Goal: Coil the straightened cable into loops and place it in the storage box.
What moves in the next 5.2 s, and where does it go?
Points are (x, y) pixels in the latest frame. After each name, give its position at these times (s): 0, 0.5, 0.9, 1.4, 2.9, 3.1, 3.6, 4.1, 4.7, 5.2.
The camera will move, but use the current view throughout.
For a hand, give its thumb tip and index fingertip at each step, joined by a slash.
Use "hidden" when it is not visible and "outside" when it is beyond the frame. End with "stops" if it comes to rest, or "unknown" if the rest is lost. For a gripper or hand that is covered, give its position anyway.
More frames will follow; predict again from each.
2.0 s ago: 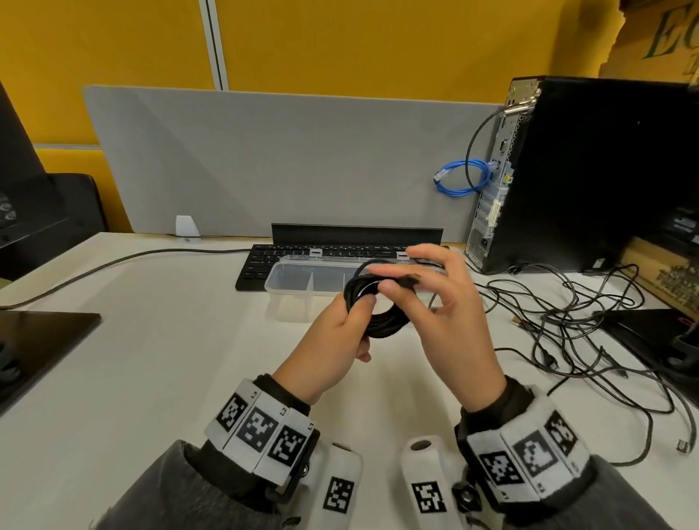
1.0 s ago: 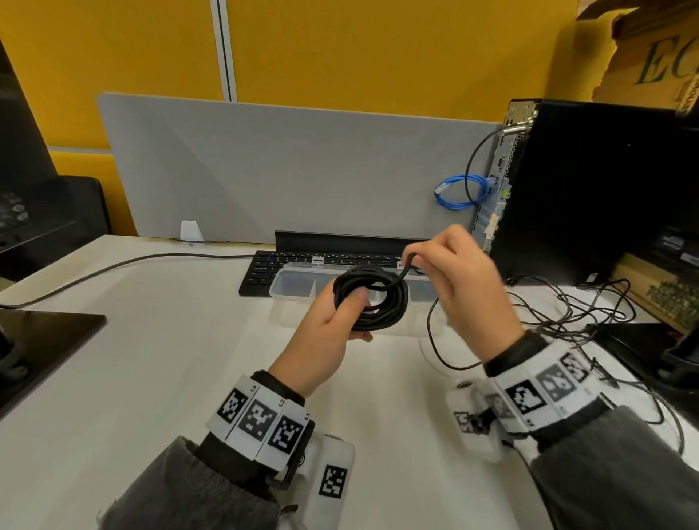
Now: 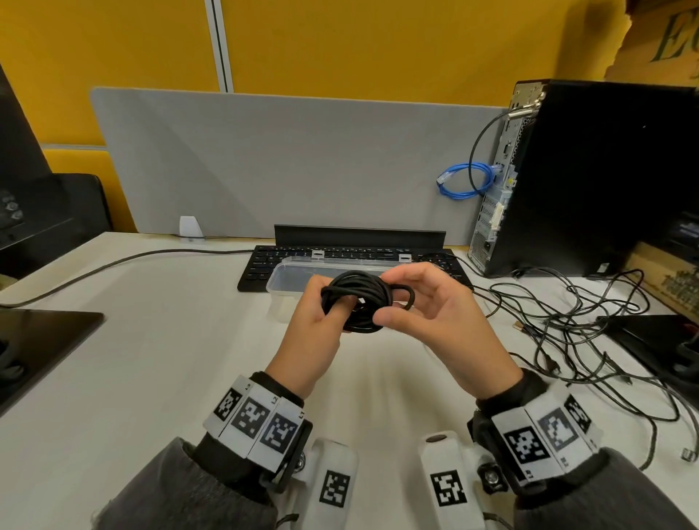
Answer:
black cable: (358, 299) (365, 299) (365, 297) (374, 314) (347, 305) (336, 305) (334, 304) (339, 309) (333, 302) (307, 271)
left hand: (352, 290)/(355, 283) (364, 292)/(381, 285) (365, 291)/(384, 285) (389, 314)/(382, 282) (364, 288)/(363, 273) (355, 278)/(354, 272) (341, 270)/(344, 269) (369, 295)/(378, 284) (365, 310)/(356, 256) (327, 287)/(331, 248)
right hand: (373, 317)/(383, 283) (397, 296)/(393, 274) (396, 288)/(379, 289) (406, 292)/(363, 314) (368, 312)/(383, 310) (354, 310)/(365, 324) (349, 317)/(363, 328) (358, 305)/(374, 314) (351, 288)/(351, 296) (305, 252)/(302, 262)

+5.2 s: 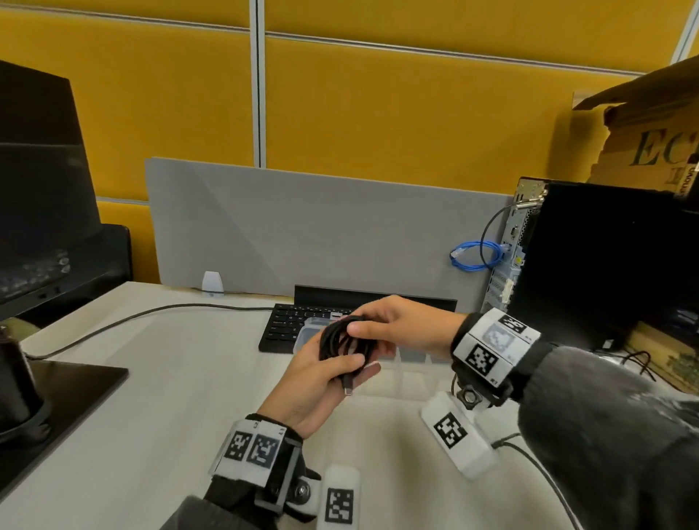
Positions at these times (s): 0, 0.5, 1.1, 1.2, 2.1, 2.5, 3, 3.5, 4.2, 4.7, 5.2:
black cable: (346, 343) (315, 340) (314, 353) (312, 354) (327, 363) stops
black USB cable: hidden hidden hidden hidden hidden (464, 424) (549, 259) (488, 265) (424, 295) (421, 280) (467, 330)
left hand: (363, 359)/(366, 320) (295, 338)/(300, 325) (302, 351)/(298, 338) (301, 351)/(300, 341) (304, 348)/(300, 345) (312, 347)/(306, 341) (568, 303)/(577, 287) (420, 273)/(431, 296) (385, 305)/(391, 328) (390, 293)/(391, 316) (458, 329)/(461, 354)
right hand: (344, 323)/(337, 331) (312, 333)/(314, 335) (319, 349)/(319, 346) (317, 347)/(311, 340) (438, 280)/(413, 280) (493, 441)/(486, 429) (616, 185)/(618, 235) outside/(696, 249) (666, 267)/(658, 265) (599, 273)/(579, 269) (499, 332)/(496, 361)

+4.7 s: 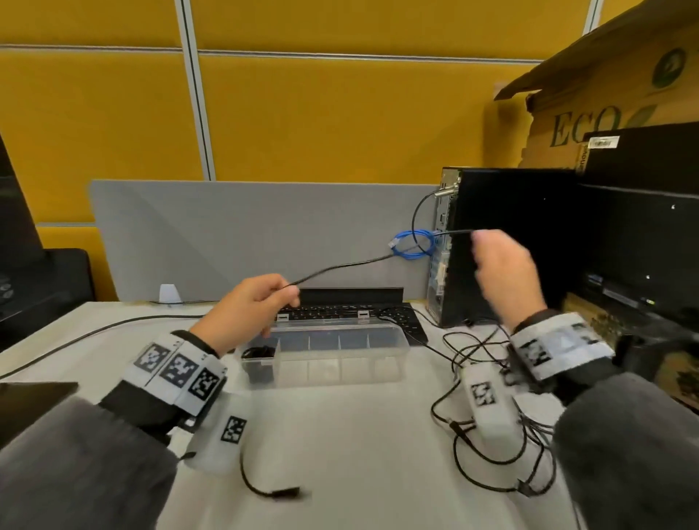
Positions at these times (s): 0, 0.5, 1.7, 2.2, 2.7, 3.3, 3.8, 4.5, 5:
black USB cable: (328, 270) (360, 310) (328, 371) (327, 370) (250, 327) (283, 329) (291, 338) (314, 368) (303, 364)
left hand: (296, 284)/(297, 305) (353, 310)/(356, 331) (336, 341)/(359, 376) (331, 344)/(355, 370) (246, 307)/(254, 309) (270, 317)/(289, 319) (283, 318)/(308, 320) (321, 343)/(342, 367) (306, 329)/(337, 358)
right hand: (485, 249)/(472, 247) (388, 308)/(387, 334) (362, 352)/(351, 352) (351, 334)/(340, 334) (388, 358)/(401, 384) (382, 322)/(397, 281) (331, 348)/(326, 345) (348, 313)/(343, 319) (321, 355)/(318, 363)

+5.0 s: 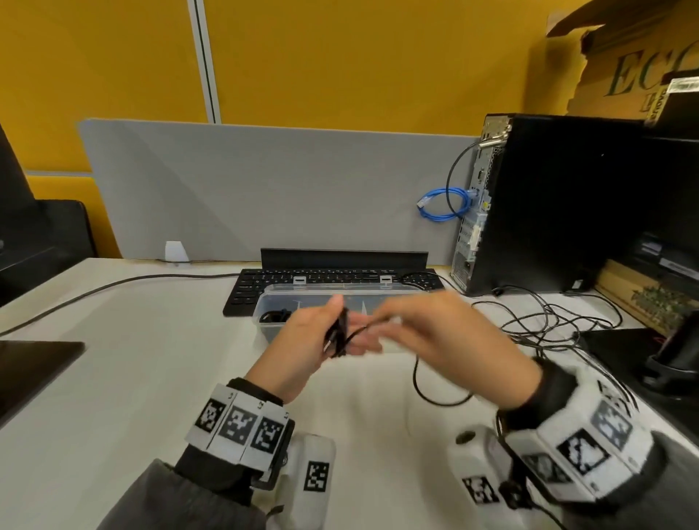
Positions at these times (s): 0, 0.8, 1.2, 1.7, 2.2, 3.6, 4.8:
black USB cable: (340, 332) (221, 284) (333, 306) (300, 283) (327, 305) (341, 311) (286, 308)
left hand: (341, 293)/(375, 326) (213, 257)/(225, 262) (326, 271)/(341, 304) (284, 255)/(321, 246) (318, 268)/(364, 280) (388, 316)/(371, 335) (282, 277)/(295, 292)
right hand: (365, 323)/(359, 332) (543, 304)/(558, 325) (360, 319)/(347, 330) (342, 363)/(336, 373) (374, 372)/(364, 383) (370, 294)/(369, 309) (380, 322)/(348, 277)

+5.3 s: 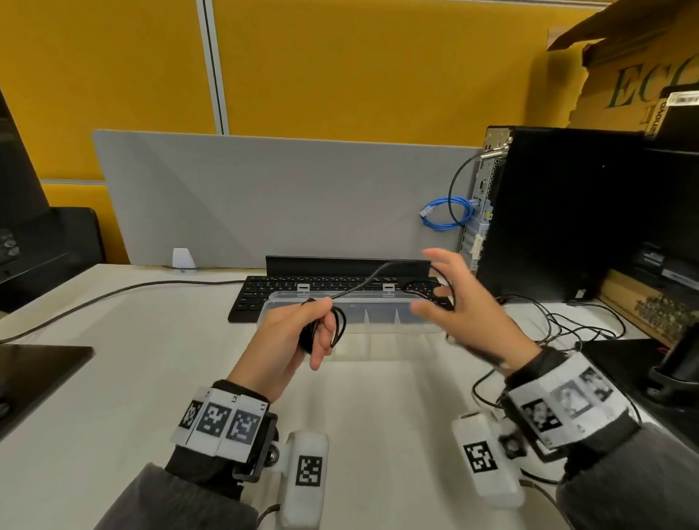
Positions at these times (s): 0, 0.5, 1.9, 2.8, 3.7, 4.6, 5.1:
black USB cable: (324, 325) (320, 297) (370, 348) (377, 341) (358, 328) (364, 319) (359, 321)
left hand: (329, 298)/(337, 327) (305, 271)/(347, 275) (369, 321)/(369, 345) (366, 315)/(387, 332) (344, 306)/(348, 334) (352, 296)/(359, 323) (351, 304)/(365, 317)
right hand: (407, 299)/(416, 249) (330, 390)/(337, 394) (382, 343)/(373, 342) (390, 339)/(373, 330) (422, 313)/(419, 305) (414, 301)/(402, 297) (393, 317)/(379, 314)

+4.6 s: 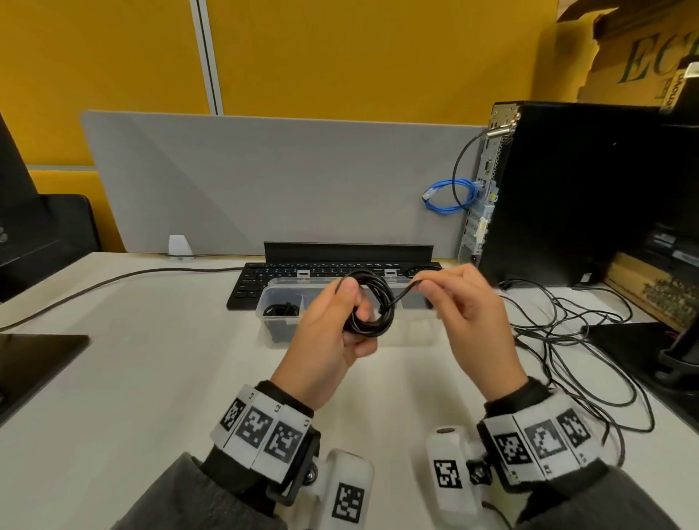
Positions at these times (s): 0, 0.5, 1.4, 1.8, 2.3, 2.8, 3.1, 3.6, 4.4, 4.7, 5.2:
black USB cable: (367, 303) (361, 306) (372, 305) (375, 317) (371, 341) (365, 330) (369, 333) (375, 343) (354, 318) (371, 325) (361, 327)
left hand: (354, 279)/(362, 307) (353, 288)/(368, 302) (372, 295)/(379, 303) (379, 301)/(367, 281) (394, 371)/(381, 322) (391, 347)/(382, 326) (404, 357)/(402, 310) (392, 315)/(408, 316) (362, 294)/(373, 301) (385, 291)/(386, 311) (369, 298)/(372, 308)
right hand: (419, 284)/(406, 280) (397, 301)/(382, 298) (391, 305)/(374, 310) (389, 310)/(379, 314) (378, 320)/(358, 358) (372, 323)/(376, 323) (380, 319)/(372, 322) (388, 313)/(368, 333) (396, 324)/(396, 331) (396, 295)/(383, 300) (369, 311)/(369, 303)

